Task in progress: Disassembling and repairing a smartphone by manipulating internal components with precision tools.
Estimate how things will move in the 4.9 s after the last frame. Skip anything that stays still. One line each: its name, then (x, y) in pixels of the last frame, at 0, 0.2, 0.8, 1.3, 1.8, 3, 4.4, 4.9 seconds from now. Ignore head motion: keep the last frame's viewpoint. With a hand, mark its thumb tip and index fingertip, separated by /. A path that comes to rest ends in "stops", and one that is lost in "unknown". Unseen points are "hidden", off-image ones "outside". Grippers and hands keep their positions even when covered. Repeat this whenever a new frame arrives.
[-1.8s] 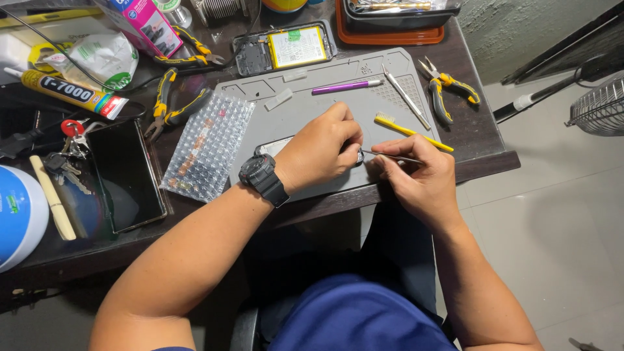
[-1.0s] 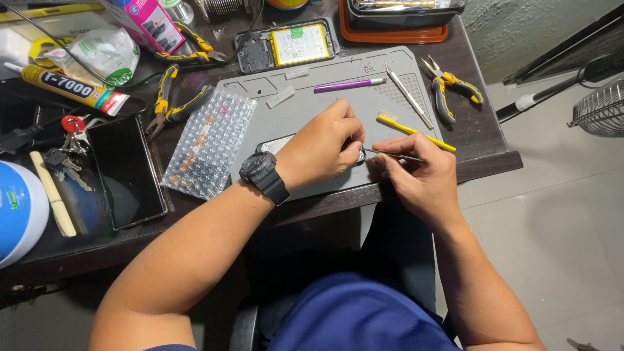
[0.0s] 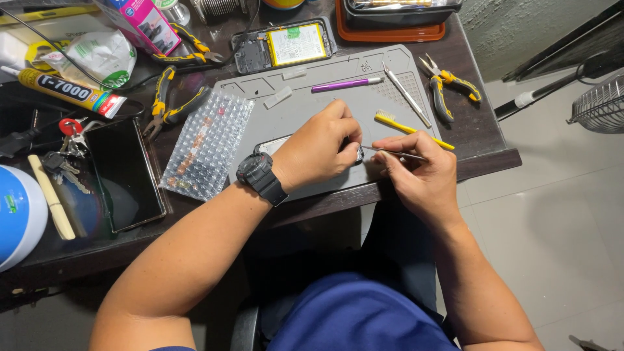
black and silver phone frame: (309, 155) (309, 155) (309, 156) (309, 156) (309, 156) (312, 154) (322, 164) (323, 166)
metal tweezers: (394, 153) (394, 152) (394, 152) (392, 156) (392, 158) (402, 158) (387, 171) (385, 172)
left hand: (356, 146)/(350, 147) (357, 146)/(348, 148) (359, 145)/(349, 150) (358, 143)/(348, 147) (355, 141)/(348, 144) (176, 72)/(215, 41) (350, 175)/(322, 139) (350, 177)/(319, 142)
right hand: (378, 150)/(387, 149) (378, 149)/(387, 148) (376, 150)/(386, 149) (376, 154)/(385, 152) (378, 155)/(385, 154) (384, 154)/(391, 147) (376, 162)/(380, 167) (372, 159)/(375, 165)

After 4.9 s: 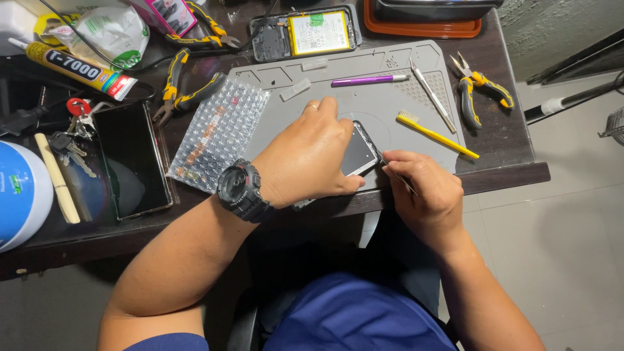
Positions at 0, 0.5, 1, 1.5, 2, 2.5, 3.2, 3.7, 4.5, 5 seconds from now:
black and silver phone frame: (333, 166) (331, 163) (333, 160) (332, 159) (334, 161) (334, 161) (334, 161) (330, 154) (327, 154) (327, 150)
metal tweezers: (399, 177) (409, 168) (408, 172) (408, 172) (404, 174) (405, 177) (403, 170) (418, 171) (403, 151) (404, 153)
left hand: (361, 180)/(331, 139) (353, 184)/(335, 129) (353, 190)/(339, 125) (353, 188)/(339, 127) (355, 187)/(338, 130) (354, 187)/(338, 129) (353, 189)/(338, 130) (348, 187)/(343, 124) (342, 177)/(346, 124) (342, 178)/(348, 129)
right hand: (386, 162)/(388, 169) (394, 159)/(400, 164) (393, 164)/(398, 166) (394, 167)/(401, 168) (393, 164)/(395, 169) (394, 166)/(396, 173) (390, 158)/(392, 165) (401, 167)/(426, 152) (391, 151)/(394, 146) (398, 153)/(394, 149)

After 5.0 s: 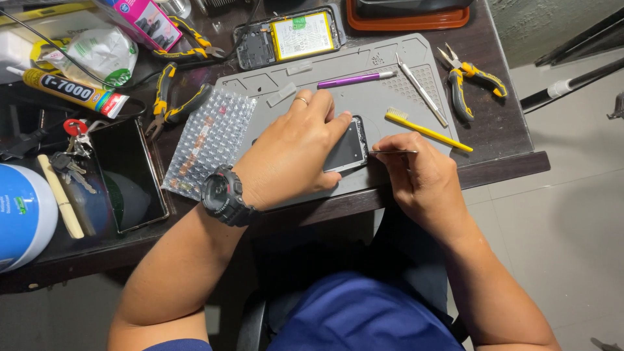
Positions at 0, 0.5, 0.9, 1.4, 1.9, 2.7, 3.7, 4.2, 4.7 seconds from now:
metal tweezers: (393, 152) (396, 159) (398, 156) (397, 160) (414, 147) (396, 145) (395, 149) (388, 155) (393, 155)
left hand: (334, 180)/(335, 132) (327, 168)/(348, 121) (324, 167)/(349, 122) (322, 166)/(351, 121) (338, 184)/(338, 128) (336, 182)/(335, 129) (333, 179)/(338, 131) (334, 184)/(338, 131) (338, 192)/(346, 117)
right hand: (387, 152)/(383, 149) (386, 160)/(386, 155) (390, 159)/(391, 151) (382, 161)/(385, 156) (392, 150)/(395, 145) (380, 150)/(390, 144) (380, 157)/(387, 154) (373, 161)/(382, 159) (374, 159)/(383, 157)

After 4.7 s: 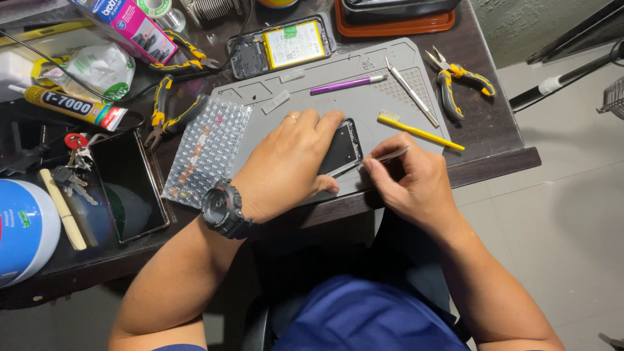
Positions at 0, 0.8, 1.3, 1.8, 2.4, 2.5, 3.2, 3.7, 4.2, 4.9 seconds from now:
black and silver phone frame: (316, 161) (310, 161) (315, 164) (315, 165) (315, 165) (315, 165) (317, 163) (318, 162) (295, 167) (302, 160)
metal tweezers: (386, 156) (382, 121) (378, 123) (375, 123) (371, 127) (371, 132) (367, 153) (373, 154) (370, 124) (364, 134)
yellow toothbrush: (421, 134) (421, 134) (421, 134) (421, 134) (421, 134) (421, 134) (421, 134) (421, 134) (421, 134) (385, 158)
left hand: (334, 195)/(339, 121) (326, 135)/(319, 134) (320, 134)/(314, 135) (316, 132)/(314, 134) (317, 130)/(314, 133) (316, 131)/(313, 134) (315, 131)/(310, 134) (314, 130)/(310, 132) (318, 144)/(308, 144) (327, 133)/(322, 134)
right hand: (369, 161)/(377, 159) (362, 124)/(367, 118) (360, 129)/(366, 123) (359, 127)/(364, 122) (357, 129)/(363, 125) (354, 135)/(361, 131) (349, 155)/(354, 152) (354, 162)/(357, 156) (368, 142)/(380, 134) (386, 151)/(379, 152)

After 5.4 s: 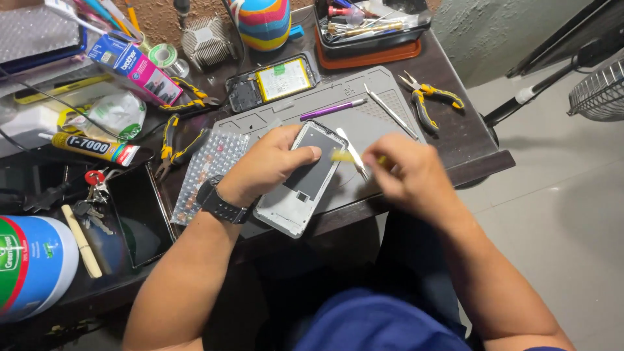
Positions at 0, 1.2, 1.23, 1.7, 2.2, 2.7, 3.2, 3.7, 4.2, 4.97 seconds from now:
black and silver phone frame: (301, 179) (305, 187) (304, 189) (305, 193) (303, 194) (306, 200) (307, 200) (307, 200) (306, 198) (309, 166)
yellow toothbrush: (369, 159) (409, 143) (410, 147) (406, 147) (391, 157) (375, 133) (366, 138) (352, 154) (371, 131) (365, 120)
left hand: (319, 154)/(322, 157) (327, 165)/(330, 166) (327, 166)/(331, 166) (327, 169)/(331, 170) (332, 172)/(333, 172) (332, 180)/(334, 180) (332, 182)/(333, 183) (330, 180)/(327, 181) (332, 178)/(328, 180) (322, 138)/(329, 129)
right hand: (366, 160)/(365, 160) (397, 141)/(400, 146) (392, 147)/(395, 152) (384, 148)/(388, 151) (380, 155)/(381, 157) (368, 129)/(369, 131) (364, 134)/(364, 138) (355, 146)/(353, 151) (379, 122)/(377, 127) (373, 112)/(371, 113)

